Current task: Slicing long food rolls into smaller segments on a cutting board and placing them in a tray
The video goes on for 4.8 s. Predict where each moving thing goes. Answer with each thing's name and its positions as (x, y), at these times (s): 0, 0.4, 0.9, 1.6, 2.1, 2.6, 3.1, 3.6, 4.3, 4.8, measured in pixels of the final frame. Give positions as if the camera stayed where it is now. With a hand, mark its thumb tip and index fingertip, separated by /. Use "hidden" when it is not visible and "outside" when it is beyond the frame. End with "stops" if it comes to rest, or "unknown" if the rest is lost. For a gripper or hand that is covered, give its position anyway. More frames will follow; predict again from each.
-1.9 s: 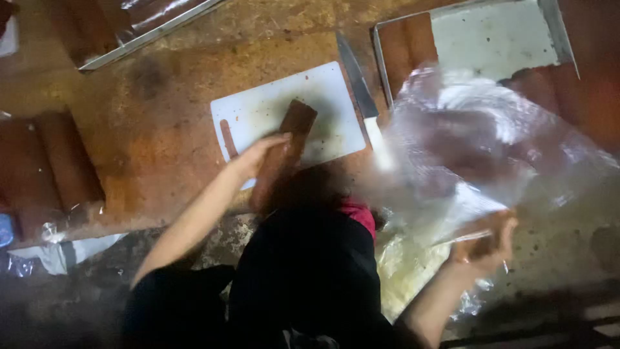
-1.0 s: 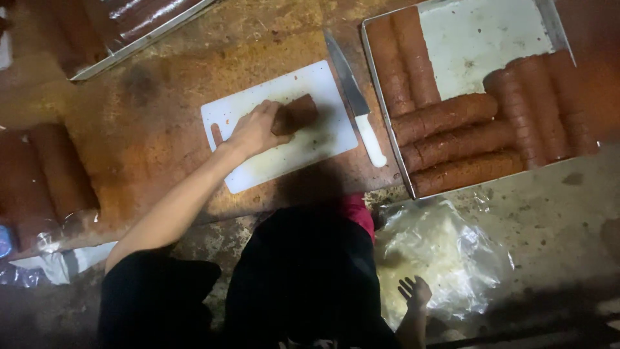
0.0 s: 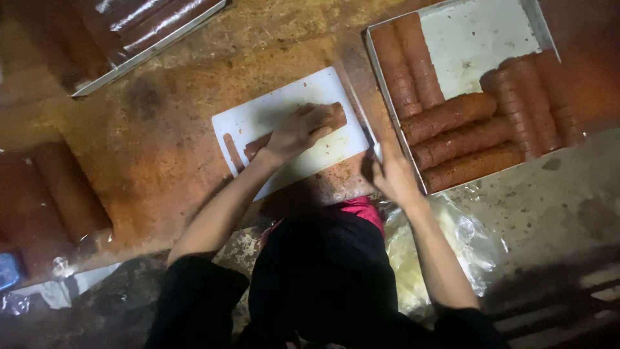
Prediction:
white-handled kitchen knife: (364, 121) (345, 135) (328, 100) (354, 163) (332, 139) (340, 174) (332, 161) (306, 107) (326, 166) (312, 152)
left hand: (331, 128)/(328, 117) (330, 124)/(336, 114) (331, 125)/(332, 110) (316, 133)/(318, 115) (323, 128)/(319, 120) (322, 127)/(308, 122) (310, 133)/(311, 119) (310, 127)/(309, 122) (304, 138)/(302, 121) (304, 139)/(300, 124)
right hand: (374, 166)/(377, 153) (356, 185)/(354, 167) (331, 131)/(329, 106) (368, 209)/(362, 178) (343, 182)/(341, 152) (349, 216)/(348, 184) (346, 213)/(344, 185) (311, 144)/(309, 117) (342, 220)/(339, 187) (320, 192)/(317, 163)

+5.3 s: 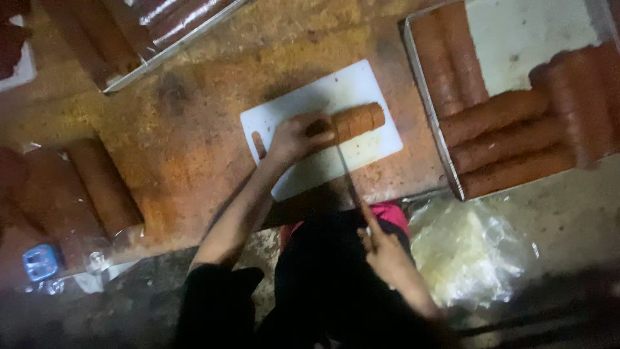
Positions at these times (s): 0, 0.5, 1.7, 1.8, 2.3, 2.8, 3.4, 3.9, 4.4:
white-handled kitchen knife: (356, 192) (395, 203) (400, 191) (396, 189) (394, 180) (401, 182) (435, 168) (431, 150) (403, 156)
left hand: (337, 136)/(330, 121) (323, 146)/(314, 117) (270, 101)/(261, 104) (272, 99)/(260, 104) (273, 98)/(259, 103) (272, 102)/(258, 106) (251, 133)/(249, 146) (294, 169)/(282, 142) (304, 169)/(281, 154)
right hand: (365, 239)/(364, 205) (398, 245)/(408, 202) (402, 226)/(398, 217) (401, 226)/(402, 226) (402, 219)/(398, 209) (400, 215)/(396, 209) (429, 209)/(431, 194) (429, 188)/(433, 169) (405, 190)/(408, 172)

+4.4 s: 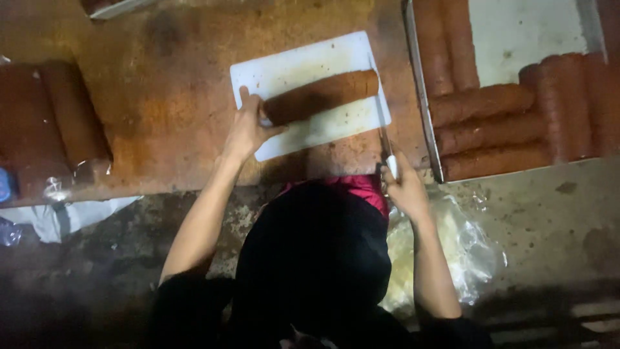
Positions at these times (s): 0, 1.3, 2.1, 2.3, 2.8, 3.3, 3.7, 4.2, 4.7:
brown food roll: (321, 97) (337, 89) (335, 87) (335, 90) stops
white-handled kitchen knife: (385, 131) (352, 127) (325, 73) (340, 150) (346, 138) (320, 103) (327, 158) (326, 136) (300, 78)
left hand: (284, 132)/(263, 114) (328, 104)/(327, 82) (319, 104)/(323, 77) (327, 101)/(322, 83) (317, 108)/(317, 86) (318, 108)/(316, 86) (318, 107)/(313, 90) (303, 114)/(304, 91) (304, 115)/(302, 93)
right hand: (381, 166)/(387, 149) (359, 181)/(369, 149) (324, 112)/(328, 82) (339, 183)/(341, 159) (343, 188)/(341, 165) (323, 147)/(322, 125) (332, 203)/(331, 170) (330, 193)/(331, 166) (302, 119)/(302, 96)

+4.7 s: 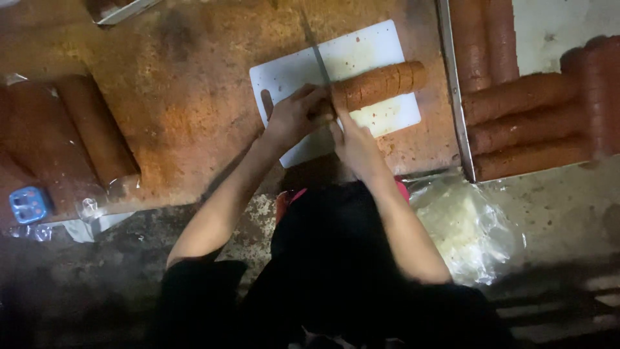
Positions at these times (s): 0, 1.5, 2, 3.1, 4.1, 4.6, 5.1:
brown food roll: (358, 92) (362, 93) (367, 93) (553, 31) (531, 28) stops
white-handled kitchen knife: (326, 80) (341, 166) (458, 117) (428, 90) stops
brown food roll: (50, 143) (50, 143) (50, 143) (50, 143) (50, 143) (50, 143) (62, 147)
left hand: (331, 119)/(329, 96) (324, 122)/(321, 97) (324, 132)/(322, 94) outside (476, 46)/outside (122, 125)/(78, 118) (82, 131)/(34, 135)
right hand: (330, 125)/(330, 100) (352, 211)/(348, 185) (433, 158)/(463, 120) (545, 74)/(588, 69) (514, 85)/(566, 80) (298, 129)/(288, 105) (296, 122)/(288, 110)

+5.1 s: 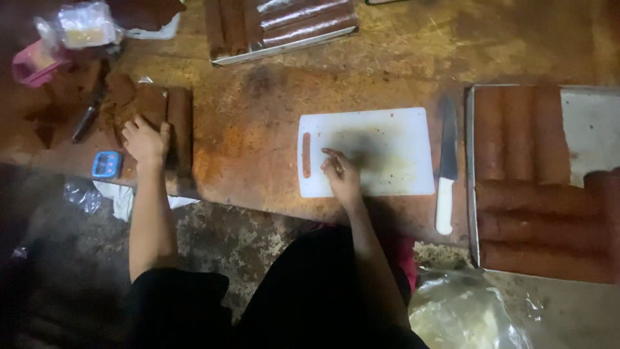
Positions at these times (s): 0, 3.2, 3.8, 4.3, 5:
white-handled kitchen knife: (448, 165) (448, 165) (448, 165) (460, 163) (455, 167)
brown food roll: (150, 128) (364, 156) (371, 154) stops
left hand: (168, 123)/(137, 115) (361, 169)/(371, 142) (371, 170)/(374, 146) (379, 175)/(382, 142) (387, 167)/(390, 147)

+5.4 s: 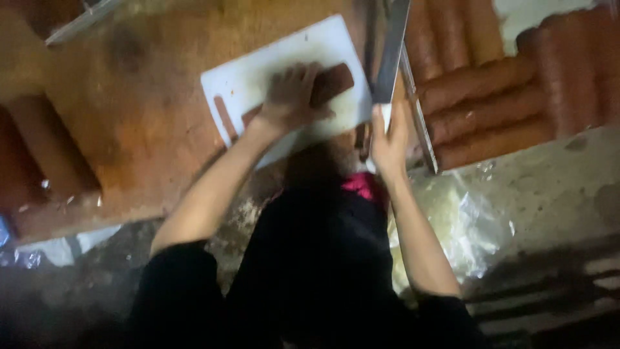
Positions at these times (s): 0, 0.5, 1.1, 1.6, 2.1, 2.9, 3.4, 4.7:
white-handled kitchen knife: (387, 82) (352, 80) (332, 49) (354, 126) (347, 116) (345, 144) (334, 125) (327, 137)
left hand: (332, 105)/(320, 61) (336, 89)/(337, 68) (341, 84)/(337, 73) (341, 92)/(342, 74) (325, 94)/(325, 76) (321, 93)/(320, 73) (316, 100)/(317, 85) (305, 109)/(304, 89)
right hand: (379, 103)/(379, 104) (354, 126)/(362, 93) (337, 98)/(335, 65) (365, 172)/(363, 140) (367, 178)/(362, 144) (355, 192)/(356, 163) (347, 180)/(345, 152) (344, 196)/(340, 164)

